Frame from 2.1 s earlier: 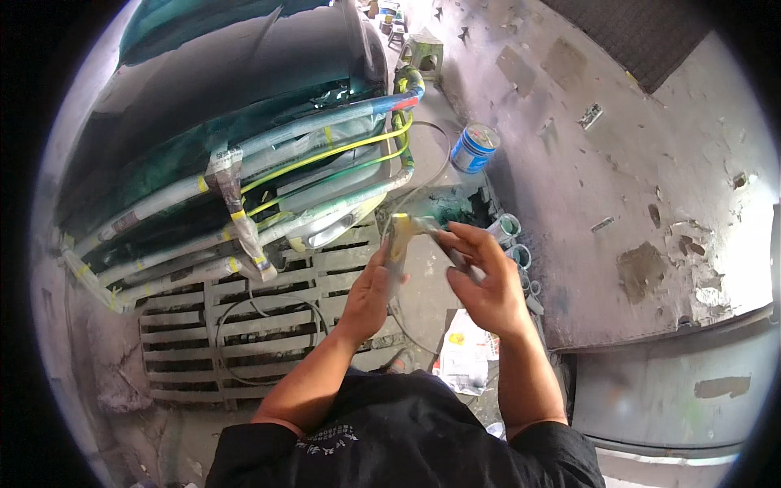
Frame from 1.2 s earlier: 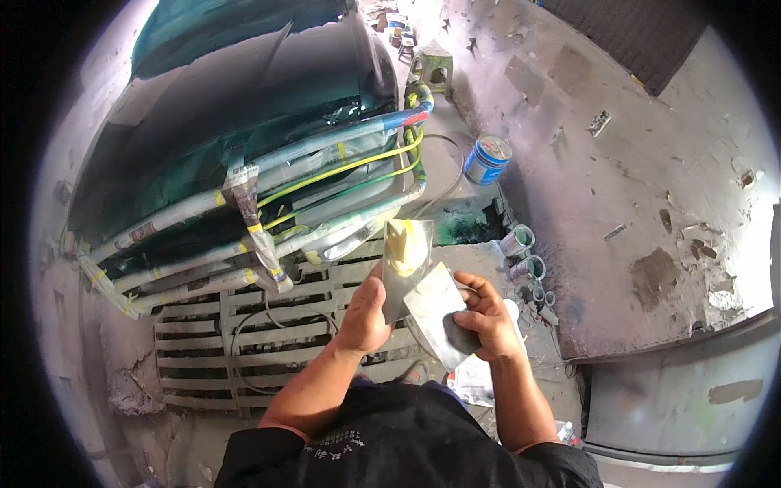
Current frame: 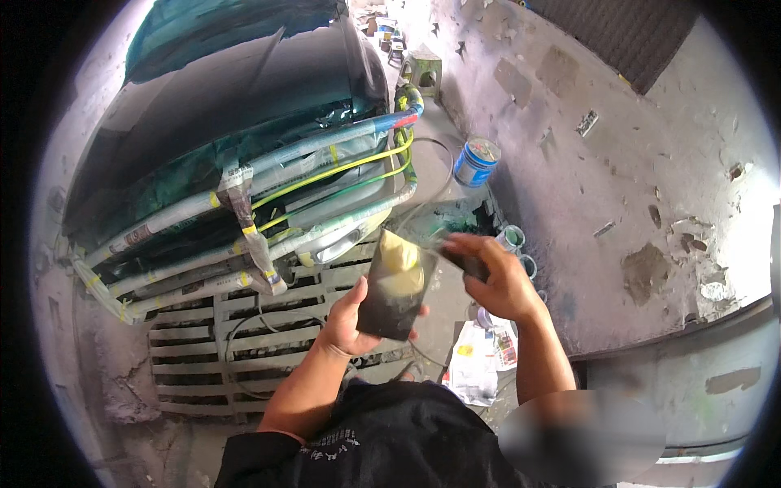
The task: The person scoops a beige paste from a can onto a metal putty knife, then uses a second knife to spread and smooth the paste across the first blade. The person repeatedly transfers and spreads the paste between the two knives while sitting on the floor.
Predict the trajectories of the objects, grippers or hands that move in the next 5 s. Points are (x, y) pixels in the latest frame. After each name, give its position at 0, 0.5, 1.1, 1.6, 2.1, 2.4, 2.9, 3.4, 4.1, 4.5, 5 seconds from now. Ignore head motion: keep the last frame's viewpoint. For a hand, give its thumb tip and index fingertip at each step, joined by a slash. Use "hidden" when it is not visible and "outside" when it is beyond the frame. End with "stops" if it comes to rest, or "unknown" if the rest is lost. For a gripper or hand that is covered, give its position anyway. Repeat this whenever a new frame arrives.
rectangular metal putty knife: (395, 285) (380, 254) (390, 302) (403, 251) (391, 297) (394, 305) (382, 262) (392, 300) (412, 251) (401, 297) (403, 292)
rectangular metal putty knife: (455, 255) (411, 274) (447, 273) (426, 311) (454, 274) (442, 277) (434, 263) (436, 267) (434, 308) (469, 279) (467, 275)
left hand: (361, 276)/(408, 270) (367, 267)/(378, 238) (352, 283)/(401, 277) (385, 281)/(408, 251) (358, 281)/(399, 276) (363, 294)/(404, 283) (367, 270)/(379, 245) (359, 274)/(410, 279) (394, 278)/(416, 251) (372, 277)/(412, 279) (365, 279)/(413, 273)
right hand: (474, 278)/(457, 241) (428, 293)/(408, 258) (466, 292)/(443, 260) (441, 306)/(444, 259) (471, 302)/(466, 252) (462, 302)/(441, 257) (446, 286)/(439, 242) (459, 297)/(434, 256) (447, 301)/(448, 259) (482, 302)/(478, 265) (479, 295)/(468, 260)

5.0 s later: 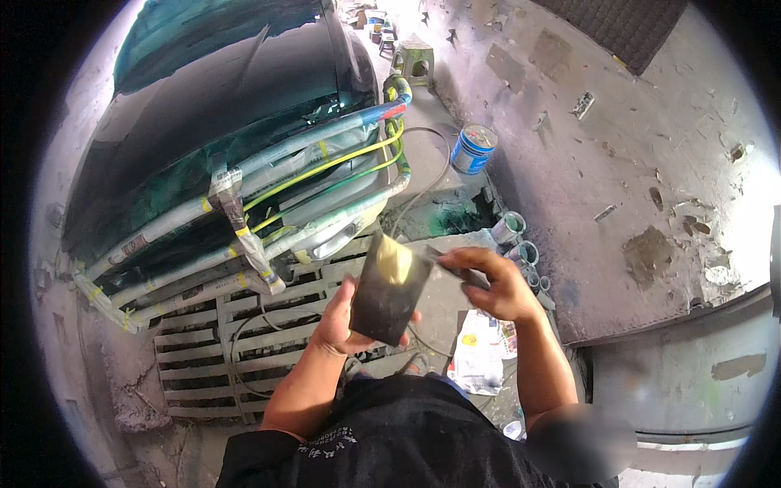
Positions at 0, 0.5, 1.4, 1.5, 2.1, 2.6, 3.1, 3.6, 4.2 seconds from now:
rectangular metal putty knife: (390, 289) (398, 271) (389, 267) (387, 269) (374, 308) (384, 279) (364, 253) (361, 297) (370, 266)
rectangular metal putty knife: (456, 268) (448, 294) (432, 296) (431, 294) (425, 287) (448, 250) (395, 272) (419, 269) (419, 264)
left hand: (351, 278)/(400, 269) (381, 280)/(392, 247) (383, 292)/(393, 255) (386, 293)/(398, 259) (350, 282)/(399, 281) (353, 273)/(399, 262) (350, 269)/(364, 244) (324, 284)/(378, 272) (365, 284)/(384, 265)
right hand: (470, 288)/(457, 253) (460, 293)/(458, 251) (449, 298)/(448, 256) (447, 294)/(447, 252) (452, 317)/(430, 280) (461, 274)/(455, 233) (411, 292)/(400, 255) (444, 294)/(431, 260) (442, 269)/(446, 210)

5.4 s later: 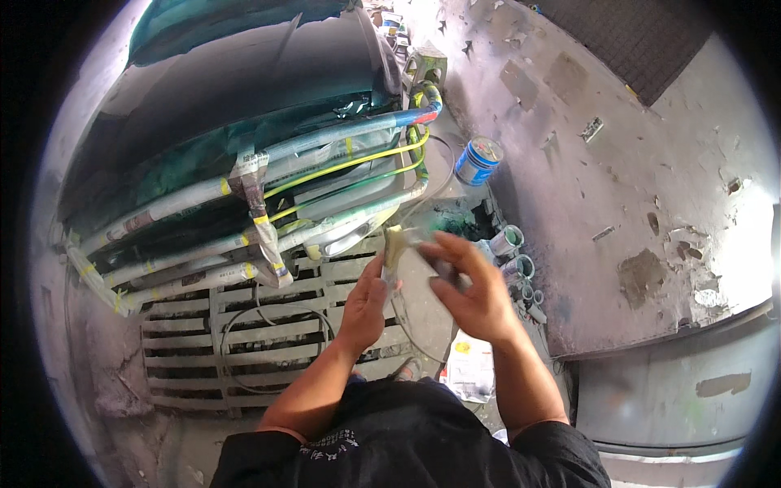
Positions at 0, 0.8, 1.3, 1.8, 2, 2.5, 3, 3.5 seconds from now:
rectangular metal putty knife: (392, 262) (373, 259) (418, 265) (433, 278) (420, 255) (411, 281) (396, 246) (402, 268)
rectangular metal putty knife: (437, 259) (453, 293) (484, 247) (482, 242) (448, 260) (469, 257) (467, 275) (474, 236)
left hand: (375, 276)/(386, 251) (342, 260)/(386, 243) (400, 272)/(421, 258) (401, 272)/(440, 259) (406, 264)/(414, 239) (379, 263)/(421, 255) (367, 252)/(401, 225) (381, 262)/(409, 252)
right hand: (432, 296)/(427, 253) (468, 300)/(475, 254) (500, 262)/(512, 209) (492, 260)/(484, 225) (466, 277)/(456, 244) (483, 277)/(467, 248) (486, 279)/(483, 236) (493, 256)/(497, 207)

